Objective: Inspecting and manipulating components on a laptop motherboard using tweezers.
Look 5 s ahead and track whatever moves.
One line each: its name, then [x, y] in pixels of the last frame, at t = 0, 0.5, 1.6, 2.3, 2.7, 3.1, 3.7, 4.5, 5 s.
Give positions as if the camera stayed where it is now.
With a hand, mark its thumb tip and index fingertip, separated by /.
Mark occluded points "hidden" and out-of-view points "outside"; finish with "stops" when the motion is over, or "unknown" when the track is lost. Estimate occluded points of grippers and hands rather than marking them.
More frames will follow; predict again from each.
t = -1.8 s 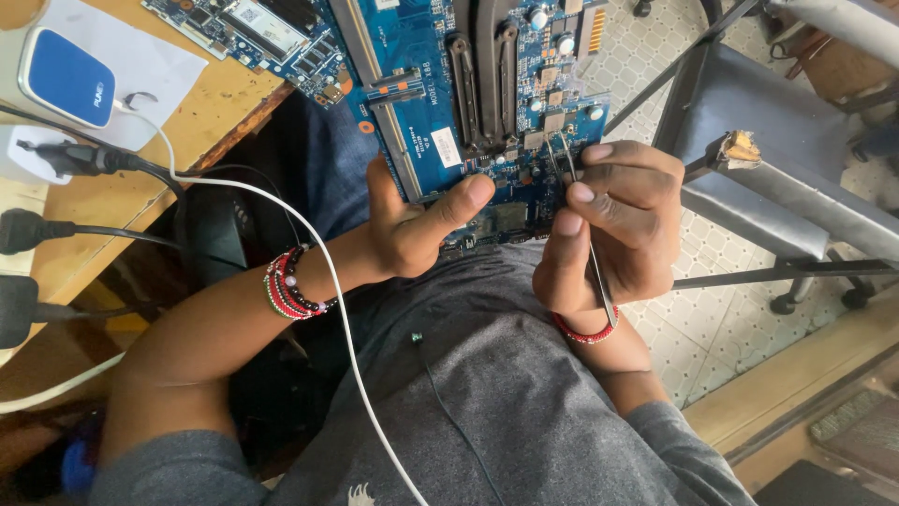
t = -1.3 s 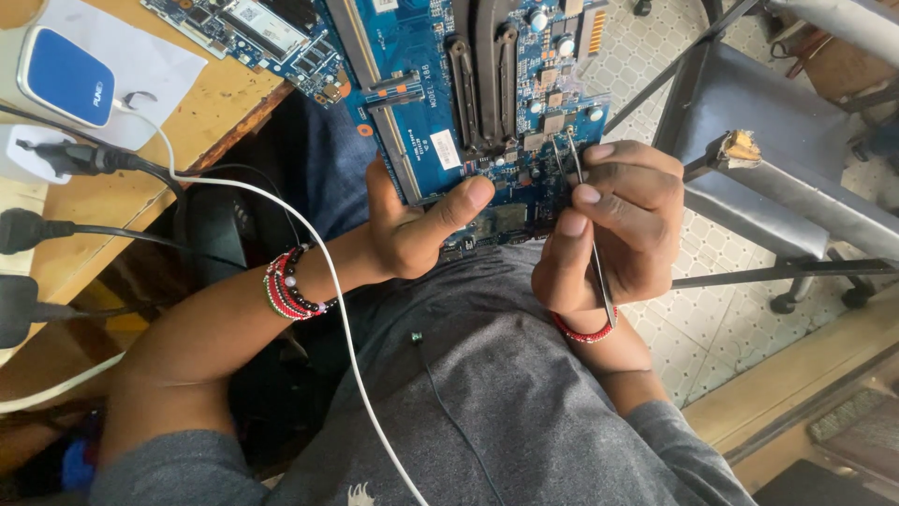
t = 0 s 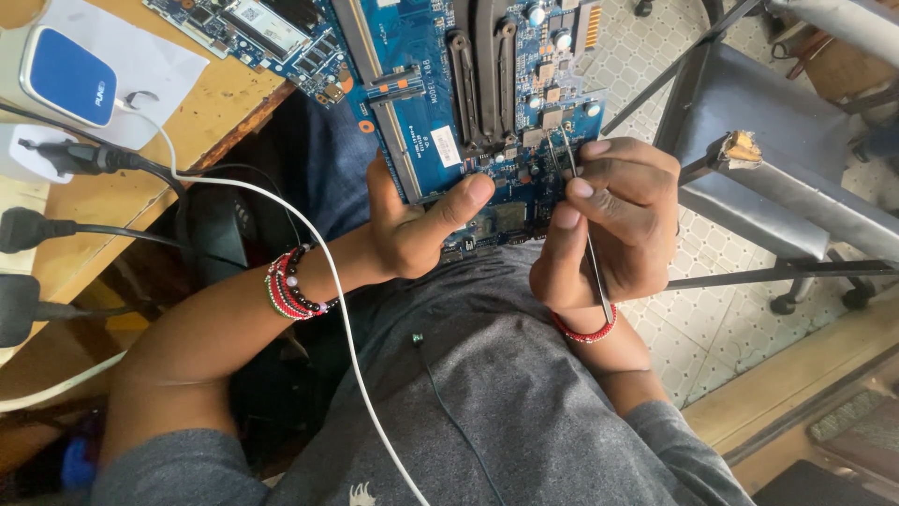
large blue laptop motherboard: [473, 96] [473, 91] [504, 78] [493, 79] [489, 80] [490, 79] [486, 81] [488, 83] [488, 93]
metal tweezers: [584, 225] [587, 226] [588, 236] [564, 238] [548, 247] [546, 245] [553, 247] [561, 244] [580, 260]
left hand: [479, 185]/[480, 163] [480, 185]/[482, 162] [495, 196]/[496, 181] [489, 192]/[481, 171] [489, 195]/[484, 177] [487, 189]/[482, 170] [485, 189]/[483, 173] [486, 196]/[480, 171] [487, 201]/[484, 179]
right hand: [575, 198]/[581, 189] [575, 195]/[582, 189] [572, 213]/[592, 205] [539, 211]/[558, 214] [518, 218]/[543, 221] [515, 220]/[537, 222] [522, 222]/[548, 221] [527, 219]/[549, 221] [556, 235]/[576, 228]

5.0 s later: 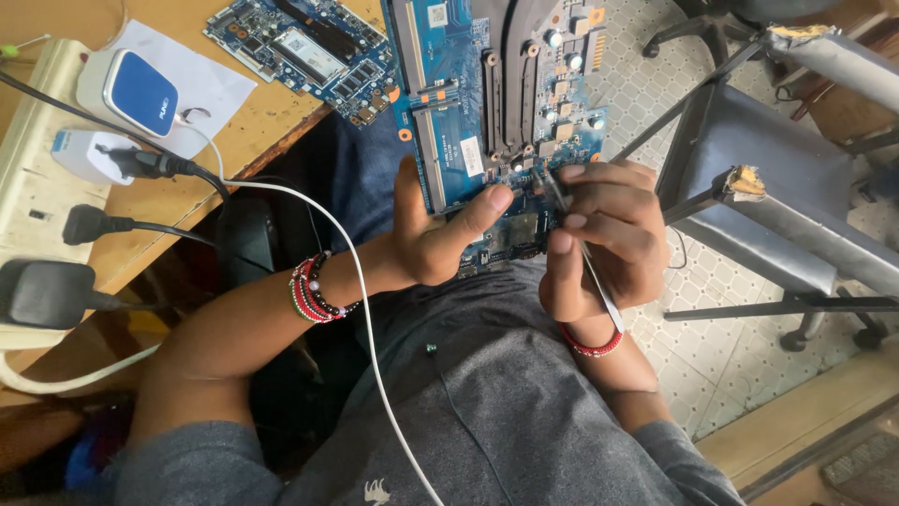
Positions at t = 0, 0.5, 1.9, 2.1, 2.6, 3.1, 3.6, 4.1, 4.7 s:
large blue laptop motherboard: [501, 103] [486, 120] stops
metal tweezers: [582, 249] [615, 229] [622, 238] [620, 242] [615, 242] [617, 243] [617, 242] [612, 243] [632, 249]
left hand: [497, 200]/[496, 179] [490, 210]/[485, 192] [485, 210]/[497, 194] [487, 212]/[491, 191] [488, 209]/[494, 196] [488, 208]/[496, 192] [486, 209]/[493, 192] [487, 210]/[493, 189] [488, 216]/[489, 195]
right hand: [560, 226]/[578, 220] [595, 224]/[628, 196] [596, 217]/[618, 210] [594, 220]/[617, 213] [591, 221]/[614, 216] [594, 224]/[619, 215] [590, 220]/[615, 213] [589, 222]/[611, 215] [610, 255]/[637, 217]

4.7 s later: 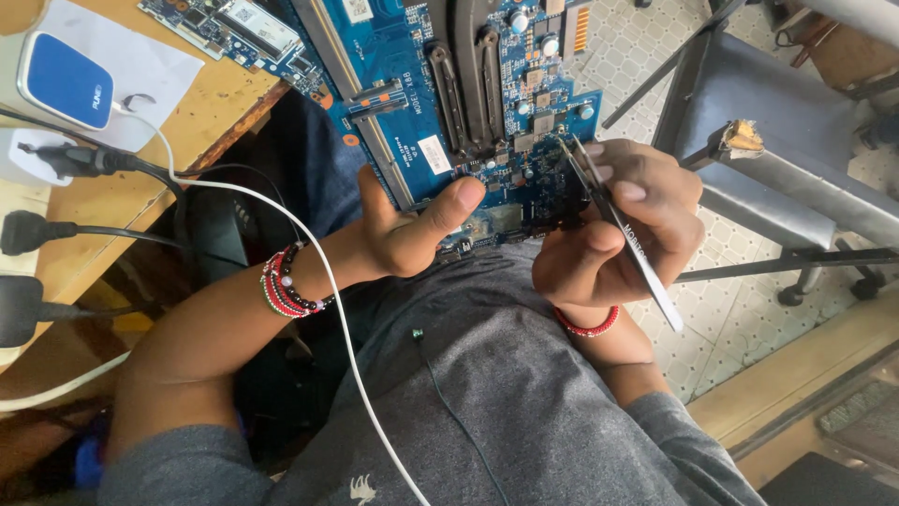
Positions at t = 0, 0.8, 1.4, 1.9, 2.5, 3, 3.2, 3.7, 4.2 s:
metal tweezers: [622, 231] [623, 216] [646, 217] [635, 215] [633, 216] [633, 216] [636, 217] [629, 216] [637, 218]
right hand: [598, 239]/[628, 194] [598, 206]/[623, 166] [606, 208]/[640, 183] [595, 200]/[626, 174] [593, 202]/[621, 177] [595, 202]/[624, 179] [595, 203]/[626, 178] [589, 203]/[622, 180] [598, 204]/[629, 178]

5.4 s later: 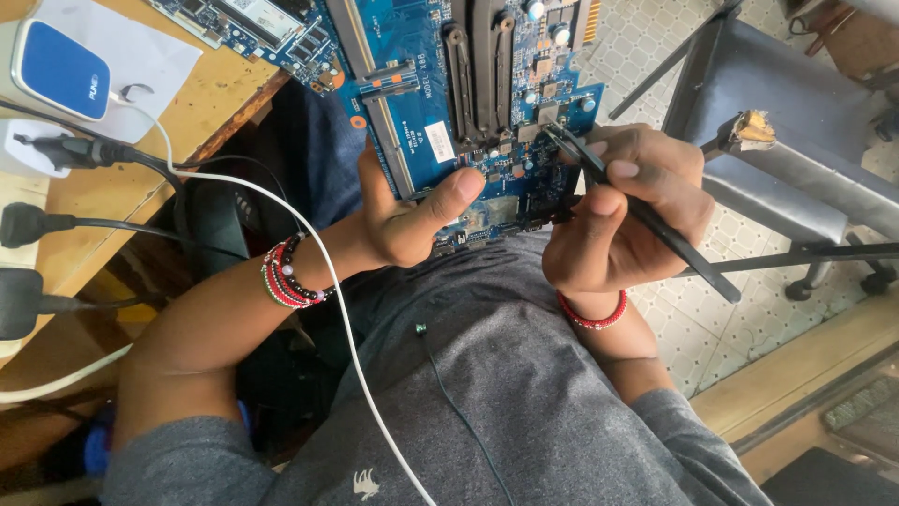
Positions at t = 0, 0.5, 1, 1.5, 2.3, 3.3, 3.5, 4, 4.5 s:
large blue laptop motherboard: [469, 83] [471, 82] [471, 80] [471, 76] [479, 65] [479, 90] [480, 90] [482, 80] [482, 75]
metal tweezers: [641, 211] [640, 210] [635, 216] [631, 211] [624, 221] [608, 201] [610, 201] [601, 218] [599, 216]
left hand: [471, 181]/[472, 164] [471, 181]/[471, 163] [472, 183]/[465, 157] [471, 179]/[465, 141] [451, 164]/[452, 144] [469, 189]/[464, 155] [469, 185]/[466, 162] [467, 171]/[468, 164] [465, 167]/[464, 148]
right hand: [607, 196]/[634, 171] [608, 198]/[631, 170] [603, 202]/[628, 179] [602, 196]/[624, 172] [578, 200]/[616, 182] [582, 185]/[626, 182] [590, 188]/[632, 178] [582, 197]/[616, 193] [575, 185]/[606, 184]

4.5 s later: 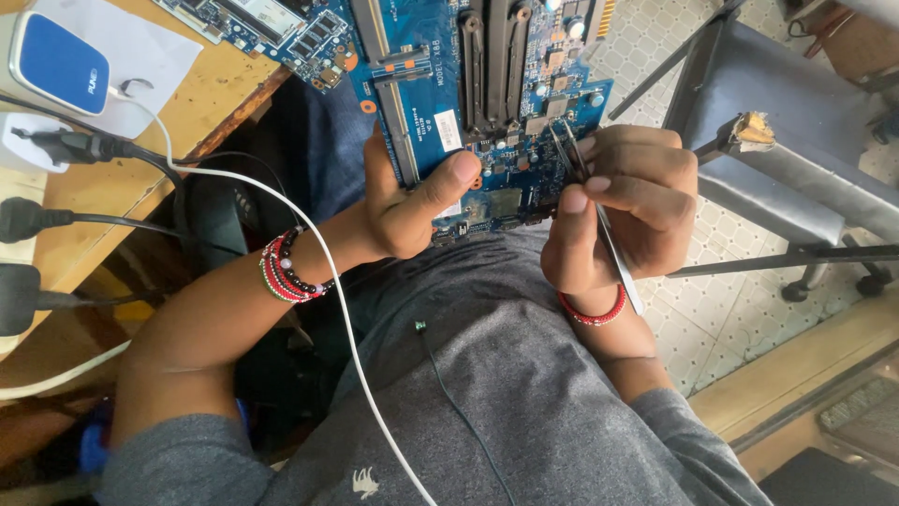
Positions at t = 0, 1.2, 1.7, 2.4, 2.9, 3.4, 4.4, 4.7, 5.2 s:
large blue laptop motherboard: [482, 73] [479, 70] [477, 67] [486, 46] [426, 8] [435, 9] outside outside outside
metal tweezers: [598, 214] [596, 209] [596, 207] [606, 212] [626, 203] [617, 189] [574, 170] [565, 173] [581, 185]
left hand: [464, 165]/[463, 145] [461, 166]/[460, 143] [458, 166]/[453, 134] [459, 149]/[472, 123] [396, 54]/[392, 19] [427, 104]/[432, 77] [476, 79]/[489, 90] [483, 77]/[497, 80] [484, 85]/[502, 67]
right hand: [575, 183]/[606, 182] [577, 173]/[607, 177] [578, 170]/[603, 176] [585, 171]/[606, 171] [615, 166]/[640, 158] [604, 177]/[615, 143] [523, 139]/[540, 67] [505, 141]/[543, 39] [501, 138]/[559, 48]

